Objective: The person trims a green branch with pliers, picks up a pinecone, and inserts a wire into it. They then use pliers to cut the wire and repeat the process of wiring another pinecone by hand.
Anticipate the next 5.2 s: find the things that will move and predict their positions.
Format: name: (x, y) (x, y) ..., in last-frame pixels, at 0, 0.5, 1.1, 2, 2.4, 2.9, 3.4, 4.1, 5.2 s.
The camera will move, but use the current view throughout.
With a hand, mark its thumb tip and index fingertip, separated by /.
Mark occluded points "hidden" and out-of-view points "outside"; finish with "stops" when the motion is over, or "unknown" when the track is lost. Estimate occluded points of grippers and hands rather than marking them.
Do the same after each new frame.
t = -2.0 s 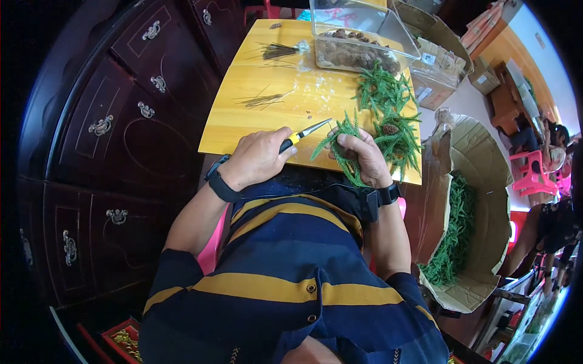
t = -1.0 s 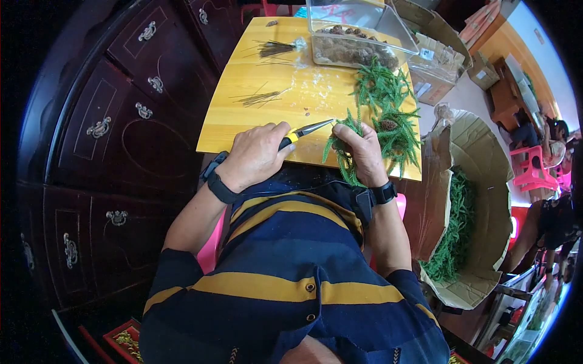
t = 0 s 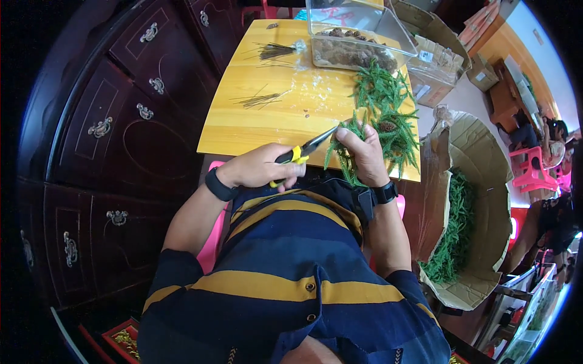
yellow and black needle-nose pliers: (299, 154) (300, 156) (296, 134) (298, 135) (297, 141) (292, 134) (308, 130) (305, 127) (297, 128)
green sprig with pinecone: (349, 146) (352, 142) (349, 138) (348, 138) (349, 138) (392, 133) (389, 144) (417, 149) hidden
green sprig with pinecone: (393, 133) (393, 133) (393, 133) (393, 133) (393, 133) (393, 133) (396, 118) (425, 106) hidden
left hand: (303, 171)/(299, 173) (302, 174)/(301, 170) (283, 146)/(287, 124) (283, 146)/(287, 130) (290, 152)/(289, 138) (289, 145)/(287, 133) (304, 139)/(305, 127) (302, 135)/(304, 123) (301, 134)/(302, 127)
right hand: (340, 132)/(338, 128) (344, 129)/(341, 123) (337, 127)/(336, 121) (335, 128)/(337, 125) (335, 132)/(334, 130) (414, 119)/(410, 112) (397, 147)/(409, 137) (431, 149)/(434, 141) (427, 110)/(423, 110)

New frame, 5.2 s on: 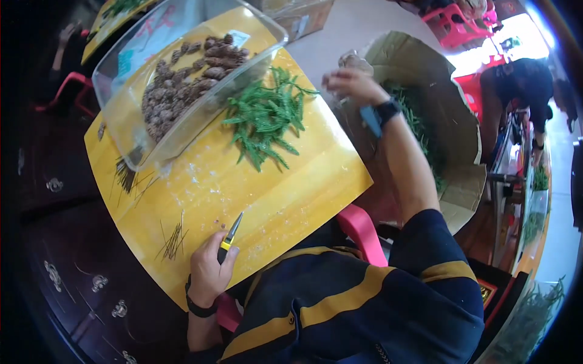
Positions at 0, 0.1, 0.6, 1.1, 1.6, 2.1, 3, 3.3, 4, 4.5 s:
yellow and black needle-nose pliers: (227, 243) (228, 240) (224, 238) (216, 244) (207, 253) (210, 250) (238, 235) (250, 230) (259, 242) (258, 236)
small green pine sprig: hidden hidden (281, 139) (281, 139) (271, 141) (295, 124) (348, 114) outside hidden hidden
left hand: (236, 247)/(229, 234) (235, 247)/(229, 235) (235, 247)/(227, 243) (232, 249)/(223, 248) (222, 258)/(218, 254) (226, 254)/(222, 250) (245, 249)/(237, 239) (257, 244)/(245, 234) (269, 247)/(254, 235) (268, 241)/(253, 230)
right hand: (333, 70)/(327, 70) (329, 128)/(325, 127) (298, 155)/(298, 153) (299, 138)/(304, 131) (270, 156)/(270, 156) (291, 138)/(290, 136) (364, 111)/(354, 87) unknown

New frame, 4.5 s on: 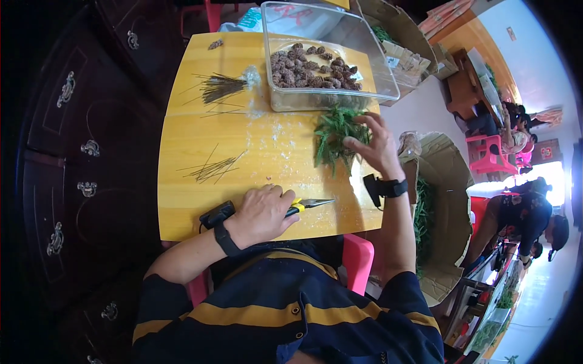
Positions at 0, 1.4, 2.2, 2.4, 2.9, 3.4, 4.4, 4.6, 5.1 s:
handful of brown pinecones: hidden hidden (325, 75) (337, 50) (324, 132) (289, 154) (299, 164) stops
small brown pinecone: hidden hidden hidden hidden hidden hidden (315, 147) (323, 151) (335, 156)
thin piece of wire: hidden hidden hidden hidden hidden hidden (168, 160) (166, 160) (156, 157)
left hand: (295, 220)/(288, 203) (294, 85)/(278, 97) (292, 78)/(295, 84) (295, 73)/(297, 82) (214, 126)/(213, 120) (200, 151)/(173, 124) (163, 156)/(161, 157) (160, 154)/(160, 158) (151, 154)/(151, 158)
right hand: (352, 138)/(361, 118) (300, 84)/(301, 70) (317, 80)/(315, 76) (327, 54)/(325, 51) (319, 138)/(312, 126) (292, 160)/(284, 142) (312, 151)/(311, 132) (324, 146)/(323, 130) (333, 142)/(333, 144)

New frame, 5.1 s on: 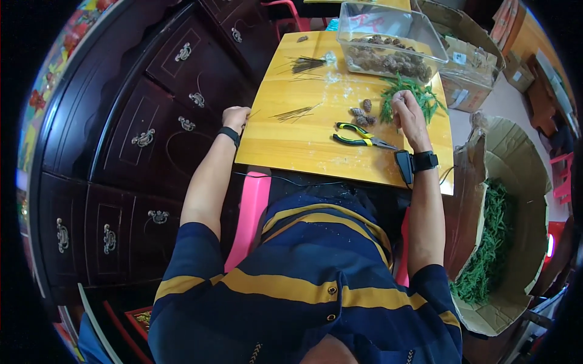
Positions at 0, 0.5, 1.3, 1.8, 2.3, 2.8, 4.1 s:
small brown pinecone: (397, 113) (393, 112) (391, 111) (388, 108) (382, 111) (358, 140) (345, 144)
thin piece of wire: (252, 114) (254, 113) (257, 115) (253, 118) (254, 120) (280, 116) (338, 146)
left hand: (249, 111)/(248, 113) (252, 112)/(249, 117) (249, 119)/(255, 116) (246, 118)/(249, 116) (249, 120)/(250, 122) (274, 119)/(274, 122) (334, 149)/(333, 149)
right hand: (394, 99)/(395, 102) (393, 101)/(390, 101) (394, 101)/(387, 101) (392, 100)/(385, 101) (388, 103)/(379, 104) (360, 139)/(353, 135) (350, 145)/(342, 137)

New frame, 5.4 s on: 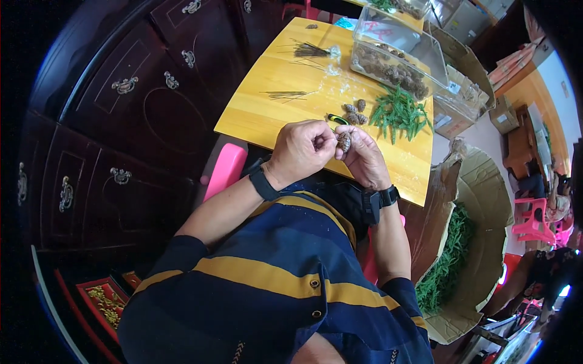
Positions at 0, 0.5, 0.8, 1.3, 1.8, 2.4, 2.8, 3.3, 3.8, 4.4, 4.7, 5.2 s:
small brown pinecone: (344, 141) (342, 140) (340, 140) (338, 140) (342, 143) (341, 144) (342, 145) (339, 150) (335, 150) (331, 154) (330, 160) (330, 163)
thin piece of wire: (336, 137) (334, 137) (333, 136) (332, 135) (332, 132) (341, 134) (341, 136) (340, 134) (332, 139) (332, 142) (331, 147) (330, 151)
left hand: (332, 139)/(326, 143) (331, 140)/(324, 144) (330, 139)/(324, 141) (327, 138)/(323, 140) (331, 140)/(326, 142) (331, 141)/(326, 143) (333, 144)/(329, 145) (328, 137)/(327, 133) (327, 139)/(330, 124) (331, 143)/(337, 119) (330, 151)/(338, 132) (327, 156)/(329, 151)
right hand: (357, 133)/(339, 129) (350, 134)/(332, 130) (346, 136)/(331, 131) (340, 139)/(333, 131) (351, 134)/(337, 130) (350, 135)/(338, 129) (354, 137)/(340, 132) (348, 141)/(334, 138) (341, 146)/(331, 140) (339, 148)/(336, 147) (339, 152)/(334, 152) (335, 152)/(332, 155)

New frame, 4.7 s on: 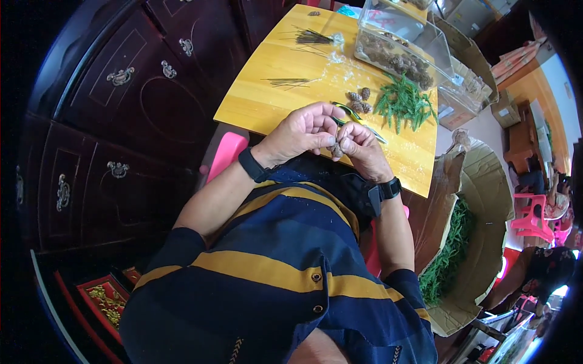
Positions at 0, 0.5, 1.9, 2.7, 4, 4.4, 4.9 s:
small brown pinecone: (335, 149) (335, 153) (334, 135) (338, 130) (334, 126) stops
thin piece of wire: (336, 136) (335, 140) (334, 121) stops
left hand: (335, 140)/(343, 121) (333, 145)/(334, 141) (326, 123)/(329, 122) stops
right hand: (344, 141)/(339, 142) (340, 142)/(337, 144) (340, 128)/(329, 128) (338, 125)/(334, 125) stops

